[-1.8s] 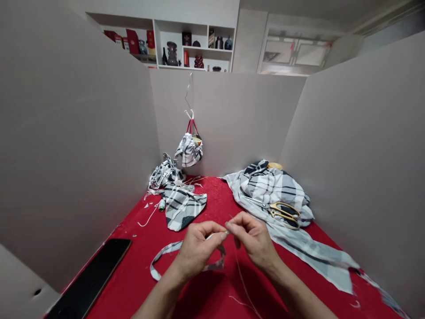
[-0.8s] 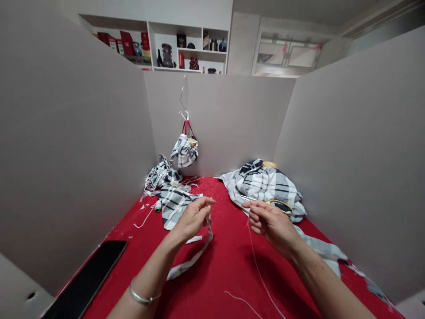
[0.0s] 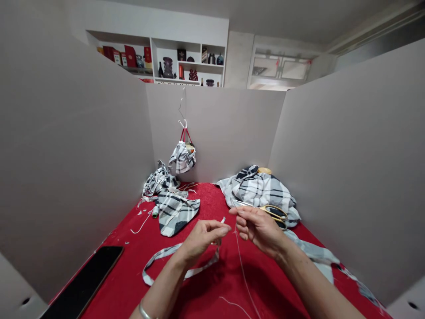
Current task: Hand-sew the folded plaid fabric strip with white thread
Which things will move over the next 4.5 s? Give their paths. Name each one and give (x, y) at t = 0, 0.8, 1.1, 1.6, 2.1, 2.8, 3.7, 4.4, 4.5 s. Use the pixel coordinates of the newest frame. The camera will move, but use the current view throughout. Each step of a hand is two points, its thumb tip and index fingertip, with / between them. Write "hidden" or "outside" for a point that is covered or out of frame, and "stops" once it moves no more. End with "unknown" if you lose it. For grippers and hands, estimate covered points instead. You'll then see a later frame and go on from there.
narrow plaid fabric strip: (190, 273) (178, 276) (175, 278) (155, 279) (179, 272) (155, 273) (158, 274) hidden hidden
needle with white thread: (242, 266) (244, 259) (258, 263) (230, 222) (237, 215) (235, 256) (233, 270) (240, 252) (236, 253)
left hand: (232, 230)/(236, 233) (190, 228)/(180, 246) (203, 223)/(204, 233) (226, 230)/(224, 240) (198, 217)/(203, 229) (224, 224)/(224, 240) (231, 236)/(238, 232) unknown
right hand: (237, 212)/(233, 212) (261, 190)/(257, 192) (269, 188)/(265, 190) (260, 187)/(261, 188) unknown

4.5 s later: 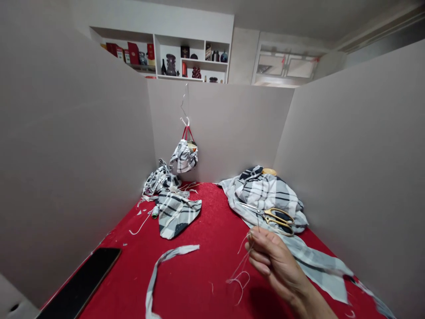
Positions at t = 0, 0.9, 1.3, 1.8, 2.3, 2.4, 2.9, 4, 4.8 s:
narrow plaid fabric strip: hidden (218, 308) (216, 307) outside outside outside outside (171, 306) (171, 304)
needle with white thread: (242, 264) (236, 273) (224, 249) (233, 274) (232, 280) (233, 280) (240, 272) (305, 237) (299, 255)
right hand: (251, 231)/(256, 242) (238, 230)/(245, 243) (223, 253)/(226, 266) (241, 248)/(245, 262) (240, 248)/(244, 261) (240, 249)/(244, 262) (250, 237)/(255, 251) unknown

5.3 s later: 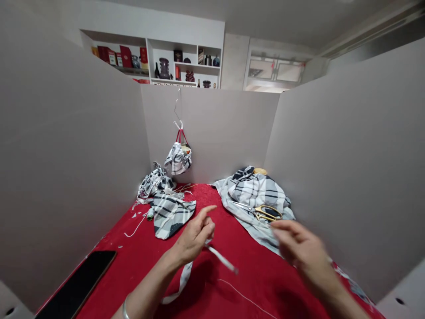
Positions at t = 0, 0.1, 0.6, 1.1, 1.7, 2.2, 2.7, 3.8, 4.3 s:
narrow plaid fabric strip: (181, 284) (181, 285) (183, 278) (184, 278) (184, 279) (183, 279) (184, 278) (183, 280) (166, 257)
needle with white thread: (249, 300) (254, 289) (226, 279) (236, 277) (238, 278) (232, 272) stops
left hand: (213, 223)/(216, 207) (213, 223)/(216, 210) (190, 204)/(199, 204) (204, 231)/(208, 214) (220, 238)/(226, 232) (217, 230)/(218, 235) (218, 229)/(219, 234) (220, 234)/(219, 241) (222, 237)/(222, 241)
right hand: (260, 232)/(259, 233) (245, 229)/(243, 232) (212, 233)/(208, 238) (220, 240)/(223, 247) (220, 246)/(225, 252) (229, 230)/(226, 237) (228, 230)/(225, 233) (225, 234)/(225, 239) (224, 234)/(224, 242)

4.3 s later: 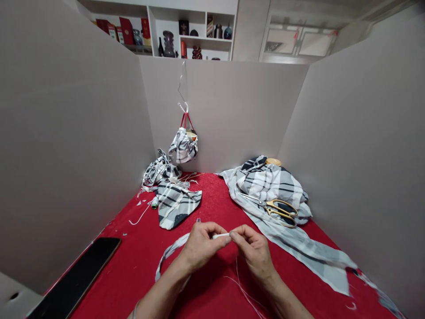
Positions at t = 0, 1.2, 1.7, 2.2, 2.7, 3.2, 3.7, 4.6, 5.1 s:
needle with white thread: (238, 275) (237, 262) (239, 269) (236, 264) (234, 264) (235, 266) (235, 266) (235, 269) (234, 270)
left hand: (229, 235)/(228, 239) (224, 228)/(225, 232) (229, 231)/(229, 235) (220, 222)/(222, 226) (221, 223)/(222, 225) (221, 224)/(223, 227) (221, 224)/(223, 227) (221, 229)/(225, 228) (221, 231)/(224, 228)
right hand: (231, 232)/(232, 240) (234, 226)/(234, 231) (233, 230)/(236, 234) (234, 231)/(234, 238) (230, 237)/(224, 238) (230, 237)/(225, 238) (231, 237)/(226, 240) (231, 237)/(228, 215) (232, 239)/(225, 229)

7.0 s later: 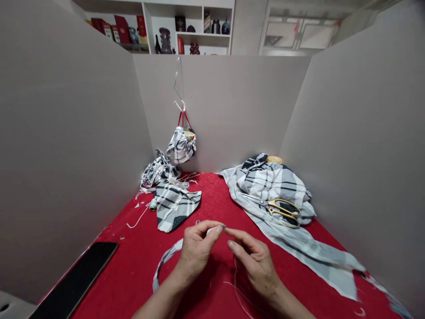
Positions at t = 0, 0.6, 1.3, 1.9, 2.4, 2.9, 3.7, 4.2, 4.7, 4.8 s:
narrow plaid fabric strip: (163, 258) (164, 258) (163, 258) (163, 257) (163, 258) (161, 261) (180, 289) stops
needle with white thread: (235, 276) (235, 277) (235, 276) (235, 276) (236, 272) (239, 276) (240, 283) (242, 287) (240, 286) (244, 287)
left hand: (221, 227)/(224, 228) (221, 229)/(226, 229) (220, 232)/(226, 230) (222, 235)/(228, 233) (223, 234)/(229, 234) (230, 240)/(235, 245) (213, 228)/(211, 232) (220, 233)/(219, 237) (223, 237)/(223, 242) (223, 237)/(223, 242)
right hand: (232, 242)/(223, 231) (231, 243)/(223, 232) (233, 243)/(223, 230) (234, 241)/(228, 223) (233, 239)/(228, 236) (236, 228)/(230, 234) unknown

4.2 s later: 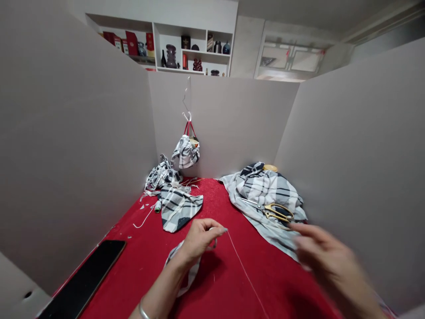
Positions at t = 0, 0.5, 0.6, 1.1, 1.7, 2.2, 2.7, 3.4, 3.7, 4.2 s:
narrow plaid fabric strip: (192, 275) (193, 276) (193, 276) (193, 276) (193, 279) (172, 257) (172, 257) stops
needle with white thread: (246, 272) (244, 272) (247, 272) (247, 270) (240, 270) (241, 273) (243, 273) (253, 270) stops
left hand: (226, 228)/(224, 233) (229, 231)/(228, 237) (229, 231)/(228, 237) (227, 228)/(225, 223) (233, 236)/(231, 245) (232, 234)/(239, 235) (234, 239)/(227, 245) (236, 245)/(226, 241) (235, 241)/(225, 238) (230, 236)/(224, 226)
right hand: (302, 240)/(295, 229) (238, 232)/(242, 241) (240, 229)/(242, 238) (239, 229)/(240, 236) (234, 229)/(235, 238) (234, 234)/(235, 243) (241, 232)/(243, 241) (248, 230)/(251, 242) (251, 227)/(253, 239) (252, 224)/(254, 229)

